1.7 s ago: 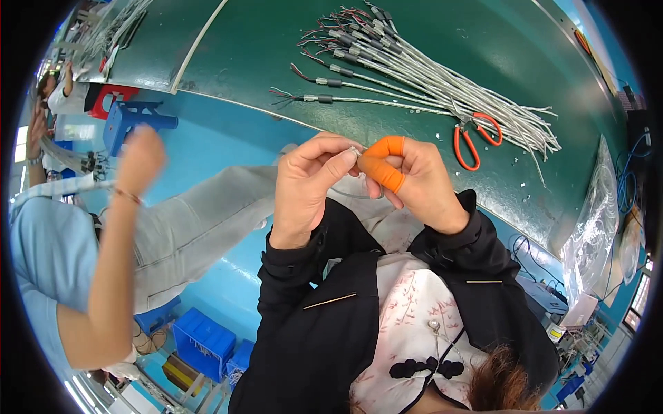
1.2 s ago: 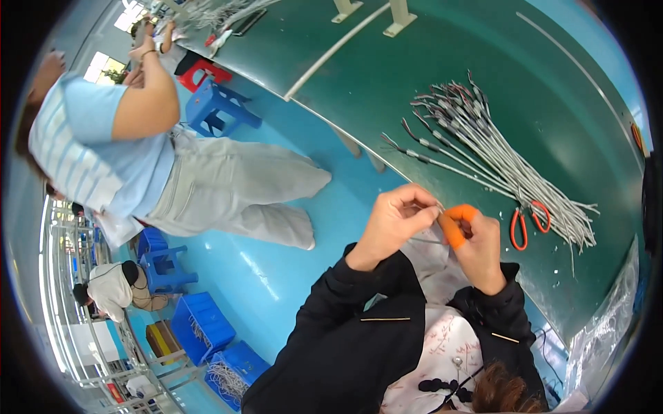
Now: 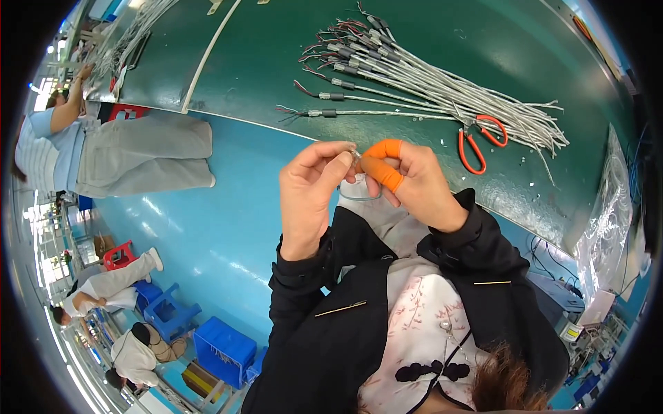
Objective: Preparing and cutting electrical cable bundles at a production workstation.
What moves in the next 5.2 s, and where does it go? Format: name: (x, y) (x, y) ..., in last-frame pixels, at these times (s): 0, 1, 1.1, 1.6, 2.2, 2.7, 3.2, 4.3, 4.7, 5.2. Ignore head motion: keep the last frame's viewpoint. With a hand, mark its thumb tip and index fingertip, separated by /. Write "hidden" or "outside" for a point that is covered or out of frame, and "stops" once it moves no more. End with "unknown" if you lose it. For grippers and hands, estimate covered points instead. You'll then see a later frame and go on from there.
orange-handled scissors: (476, 136) (476, 136) (476, 136) (476, 136) (476, 136) (468, 127) (445, 151) (436, 116) (462, 109) (471, 108)
single gray cable: (353, 166) (352, 172) (350, 172) (350, 172) (362, 165) (381, 140) (390, 149) (410, 141) (398, 147) (405, 137)
left hand: (346, 158)/(352, 150) (341, 158)/(345, 160) (341, 159)/(345, 160) (339, 164)/(342, 156) (362, 166)/(366, 157) (376, 139)/(380, 132) (388, 135)/(392, 123) (406, 141)/(409, 130) (394, 136)/(400, 128) (402, 134)/(404, 125)
right hand: (367, 166)/(361, 169) (365, 166)/(355, 168) (365, 164)/(353, 169) (365, 162)/(353, 171) (387, 162)/(382, 162) (470, 142)/(472, 130) (452, 165)/(446, 144) (447, 147)/(443, 126) (462, 137)/(461, 120) (415, 147)/(409, 137)

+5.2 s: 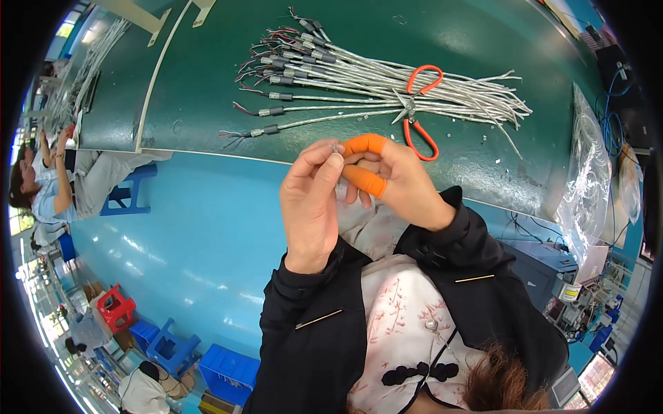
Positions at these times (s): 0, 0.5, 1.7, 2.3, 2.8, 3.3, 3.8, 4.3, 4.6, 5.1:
orange-handled scissors: (416, 109) (416, 109) (418, 111) (399, 173) (393, 168) (390, 167) (389, 152) (399, 119) (405, 118) (405, 118)
single gray cable: (339, 161) (322, 178) (328, 157) (326, 161) (338, 152) (339, 153) (340, 160) (330, 170) (335, 151) (328, 174)
left hand: (334, 159)/(336, 148) (304, 160)/(320, 162) (325, 155)/(330, 147) (324, 157)/(328, 148) (335, 152)/(336, 141) (337, 154)/(338, 145) (335, 160)/(338, 153) (323, 158)/(328, 148) (333, 154)/(336, 142) (319, 167)/(318, 157)
right hand: (351, 170)/(344, 159) (332, 185)/(326, 175) (430, 104)/(420, 91) (389, 167)/(393, 150) (392, 162)/(391, 144) (395, 160)/(393, 143) (399, 153)/(398, 139) (402, 119)/(399, 99) (350, 164)/(341, 155) (337, 175)/(333, 171)

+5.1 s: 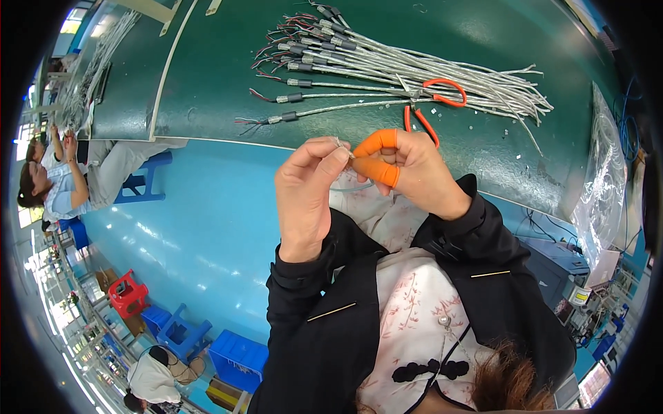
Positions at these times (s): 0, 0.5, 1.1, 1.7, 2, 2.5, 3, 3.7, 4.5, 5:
single gray cable: (350, 164) (351, 183) (330, 188) (330, 204) (334, 218) (337, 209) (332, 219) (327, 220) (317, 218) (333, 199)
left hand: (340, 157)/(340, 146) (330, 167)/(332, 158) (320, 185)/(320, 180) (298, 182)/(313, 179) (314, 194)/(317, 178) (314, 187)/(321, 178) (295, 194)/(299, 185) (312, 218)/(316, 214) (297, 211)/(298, 199) (330, 207)/(321, 201)
right hand: (359, 165)/(355, 161) (356, 172)/(348, 172) (350, 190)/(340, 181) (338, 194)/(330, 195) (338, 195)/(331, 197) (343, 189)/(331, 192) (338, 190)/(322, 197) (339, 216)/(332, 214) (338, 218)/(332, 212) (347, 198)/(337, 203)

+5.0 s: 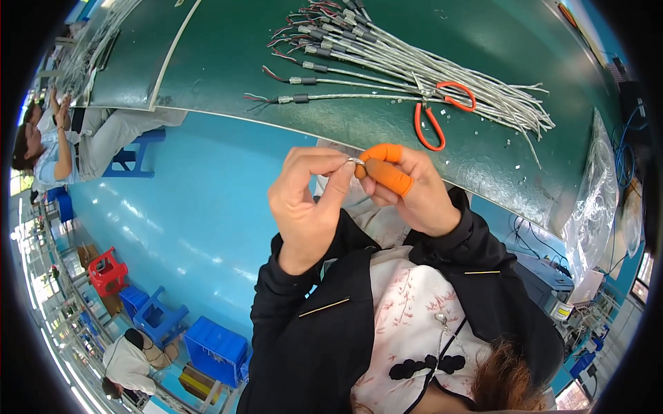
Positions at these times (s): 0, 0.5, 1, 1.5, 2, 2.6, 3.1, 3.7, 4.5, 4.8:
single gray cable: (358, 166) (374, 188) (360, 211) (357, 212) (355, 203) (349, 186) (372, 187) (366, 185) (332, 187) (350, 189)
left hand: (353, 175)/(346, 166) (338, 153)/(331, 130) (335, 172)/(339, 166) (329, 168)/(333, 161) (319, 171)/(314, 156) (339, 167)/(331, 159) (348, 163)/(339, 146) (345, 162)/(345, 155) (336, 198)/(334, 181) (343, 195)/(343, 185)
right hand: (373, 166)/(361, 171) (386, 150)/(368, 161) (369, 173)/(354, 179) (365, 172)/(351, 178) (361, 176)/(351, 171) (360, 167)/(348, 165) (377, 155)/(363, 156) (372, 165)/(358, 166) (353, 191)/(350, 176) (361, 185)/(365, 172)

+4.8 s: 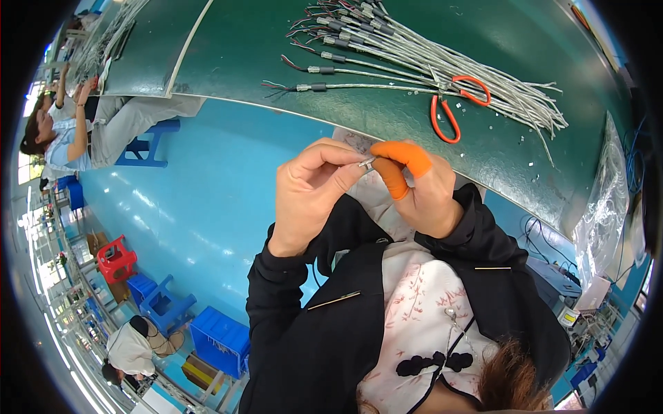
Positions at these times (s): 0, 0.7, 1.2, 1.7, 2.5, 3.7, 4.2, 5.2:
orange-handled scissors: (452, 99) (452, 99) (452, 99) (452, 99) (452, 99) (452, 99) (452, 99) (457, 113)
single gray cable: (366, 166) (369, 145) (387, 136) (405, 131) (396, 148) (421, 137) (419, 135) (391, 166)
left hand: (359, 171)/(359, 161) (361, 146)/(366, 148) (384, 134)/(389, 126) (393, 139)/(397, 130) (398, 127)/(410, 133) (414, 135)/(420, 140) (412, 131)/(423, 139) (408, 156)/(422, 155)
right hand: (376, 163)/(381, 148) (381, 154)/(377, 139) (403, 148)/(399, 134) (420, 135)/(415, 118) (426, 133)/(413, 115) (433, 122)/(416, 121) (432, 122)/(413, 116) (499, 132)/(512, 113)

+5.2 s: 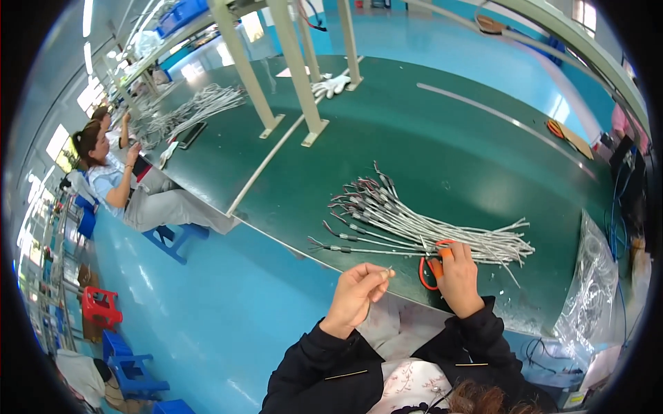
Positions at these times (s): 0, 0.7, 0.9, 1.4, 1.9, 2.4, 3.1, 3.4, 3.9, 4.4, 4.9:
orange-handled scissors: (432, 260) (419, 283) (420, 291) (419, 269) (417, 268) (418, 269) (415, 269) (418, 257) (424, 264) (429, 271) (429, 271)
single gray cable: (381, 279) (312, 314) (320, 298) (395, 252) (402, 251) (403, 253) (389, 271) (374, 281) (379, 282) (384, 283) (389, 284)
left hand: (387, 276)/(392, 276) (312, 308)/(319, 306) (319, 298)/(325, 294) (394, 254)/(395, 251) (402, 257)/(402, 252) (403, 257)/(403, 254) (392, 258)/(393, 257) (380, 266)/(382, 265) (460, 349)/(458, 348) (392, 316)/(394, 309) (383, 290)/(385, 287)
right hand: (440, 265)/(444, 255) (411, 294)/(412, 289) (406, 296)/(408, 291) (412, 272)/(421, 257) (409, 276)/(422, 257) (412, 275)/(422, 257) (414, 273)/(422, 257) (421, 255)/(422, 244) (471, 353)/(468, 346) (406, 303)/(406, 305) (396, 288)/(391, 291)

